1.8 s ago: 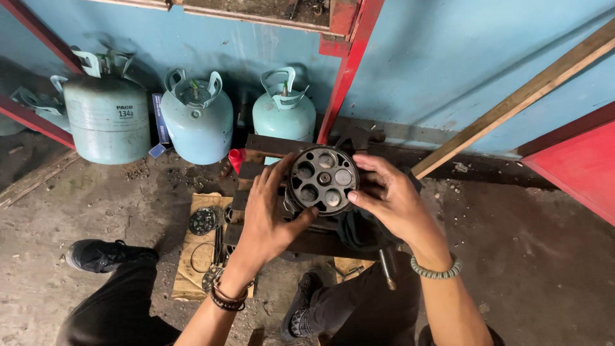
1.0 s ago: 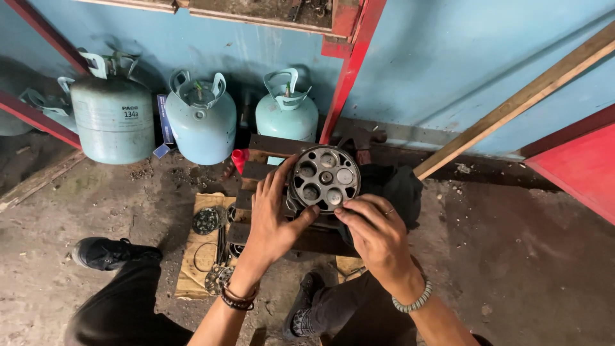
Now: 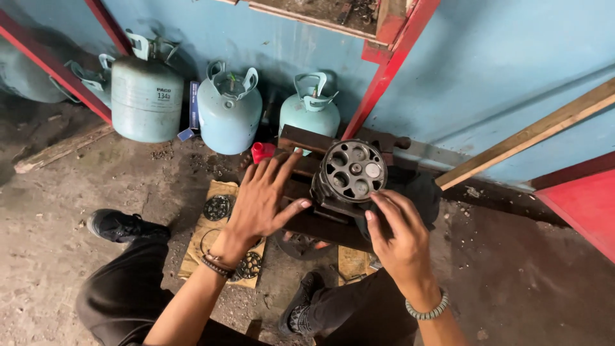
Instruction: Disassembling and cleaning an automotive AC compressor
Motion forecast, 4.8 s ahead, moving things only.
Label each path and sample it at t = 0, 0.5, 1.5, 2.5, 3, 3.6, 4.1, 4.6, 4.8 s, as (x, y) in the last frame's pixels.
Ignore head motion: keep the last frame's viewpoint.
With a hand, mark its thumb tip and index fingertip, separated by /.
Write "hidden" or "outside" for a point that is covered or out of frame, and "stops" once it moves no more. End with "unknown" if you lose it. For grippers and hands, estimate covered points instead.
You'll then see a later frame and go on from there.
thin round perforated gasket plate: (234, 268) (234, 268) (234, 268) (234, 268) (234, 268) (225, 259) (226, 259) (229, 256) (231, 255)
left hand: (309, 199)/(294, 147) (210, 214)/(193, 193) (210, 272)/(205, 275) (243, 269)/(233, 270) (244, 270)/(235, 268) (242, 270)/(220, 269) (240, 271)/(213, 264) (243, 266)/(218, 259) (246, 266)/(219, 258)
right hand: (366, 212)/(372, 192) (344, 237)/(348, 232) (275, 225)/(276, 224) (281, 227)/(285, 228) (291, 233)/(294, 234) (340, 265)/(341, 262) (354, 273)/(353, 268) (255, 271)/(254, 266) (257, 263)/(261, 251)

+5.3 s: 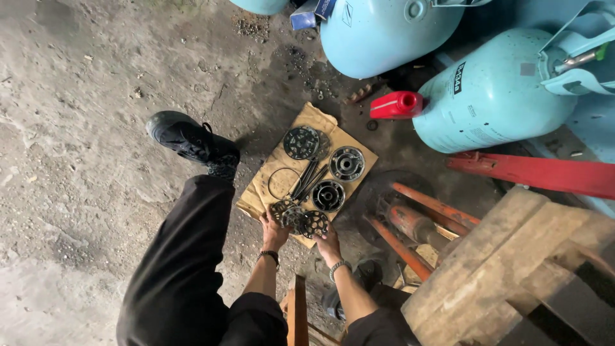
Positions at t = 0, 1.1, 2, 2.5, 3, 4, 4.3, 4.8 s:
thin round perforated gasket plate: (282, 212) (295, 221) (297, 226) (297, 225) (298, 226) outside outside outside
dark round metal valve plate stack: (306, 222) (307, 223) (303, 229) (302, 227) (300, 232) outside outside outside
left hand: (295, 227)/(269, 203) (300, 228)/(285, 215) (301, 231)/(281, 224) (302, 234)/(286, 227) (297, 232)/(294, 228) outside outside outside
right hand: (312, 235)/(329, 221) (304, 234)/(317, 222) (310, 235)/(323, 221) (307, 236)/(319, 221) (310, 235)/(318, 225) outside outside outside

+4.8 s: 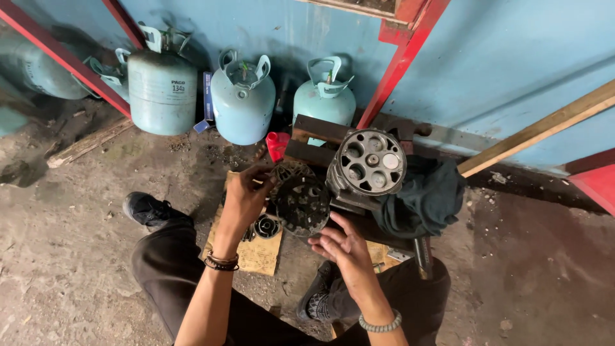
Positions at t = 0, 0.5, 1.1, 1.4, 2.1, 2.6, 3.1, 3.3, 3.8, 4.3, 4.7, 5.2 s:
thin round perforated gasket plate: (289, 183) (287, 185) (284, 178) (284, 178) (268, 166) (288, 174) (310, 176) (300, 184) (254, 197) (249, 221) (268, 230) (255, 217)
dark green cleaning rag: (425, 198) (425, 198) (425, 198) (425, 198) (425, 198) (410, 188) (421, 174) (429, 181) (286, 203) (269, 214) (279, 201) (287, 212)
left hand: (275, 182)/(274, 170) (268, 182)/(269, 173) (260, 176)/(263, 168) (265, 183)/(263, 168) (247, 180)/(239, 164) (274, 193)/(270, 181) (291, 190)/(294, 190) (277, 190)/(284, 187) (244, 206)/(290, 184) (231, 222)/(273, 193) (256, 245)/(282, 205) (224, 221)/(269, 174)
right hand: (323, 241)/(329, 213) (314, 244)/(323, 214) (313, 242)/(316, 217) (316, 241)/(318, 219) (342, 253)/(345, 233) (420, 182)/(430, 172) (455, 171)/(458, 180) (471, 184)/(474, 186) (242, 252)/(237, 206) (257, 247)/(255, 239) (265, 217)/(264, 197) (273, 262)/(262, 257)

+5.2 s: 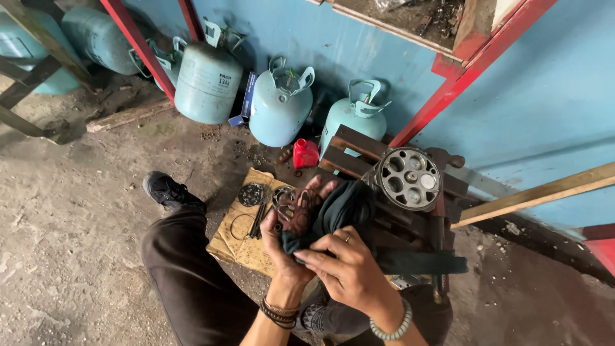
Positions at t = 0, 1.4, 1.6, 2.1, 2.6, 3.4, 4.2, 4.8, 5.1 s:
thin round perforated gasket plate: (300, 213) (292, 229) (302, 236) (306, 223) (317, 216) (328, 223) (309, 234) (318, 251) (311, 247)
dark green cleaning rag: (341, 213) (340, 235) (327, 206) (321, 219) (336, 267) (348, 275) (350, 239) (327, 213) (313, 224)
left hand: (273, 211)/(320, 177) (264, 216)/(304, 171) (296, 223)/(311, 174) (289, 213)/(315, 178) (292, 203)/(315, 182) (273, 206)/(318, 177) (287, 224)/(317, 191) (305, 240)/(331, 215) (306, 240)/(324, 220)
right hand: (307, 260)/(297, 252) (343, 225)/(346, 213) (319, 230)/(316, 216) (313, 246)/(310, 230) (336, 266)/(333, 257) (361, 218)/(356, 226) (366, 233)/(372, 215) (319, 220)/(328, 208) (302, 235)/(308, 224)

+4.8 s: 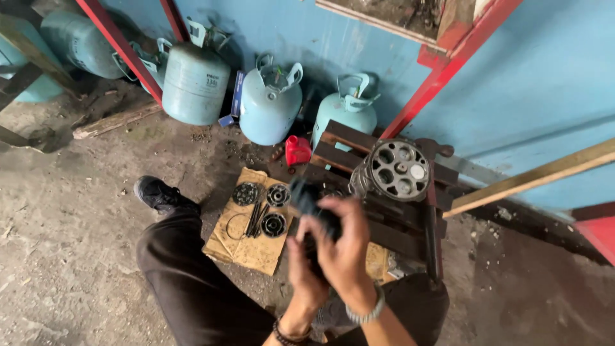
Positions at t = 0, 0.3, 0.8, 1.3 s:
thin round perforated gasket plate: (309, 248) (302, 245) (289, 240) (294, 224)
dark green cleaning rag: (315, 210) (302, 222) (303, 216) (306, 266)
left hand: (296, 238)/(320, 211) (296, 238)/(314, 217) (264, 226)/(294, 195) (261, 224)/(302, 190)
right hand: (308, 217)/(316, 204) (292, 234)/(297, 222) (309, 223)/(313, 211) (302, 256)/(297, 245)

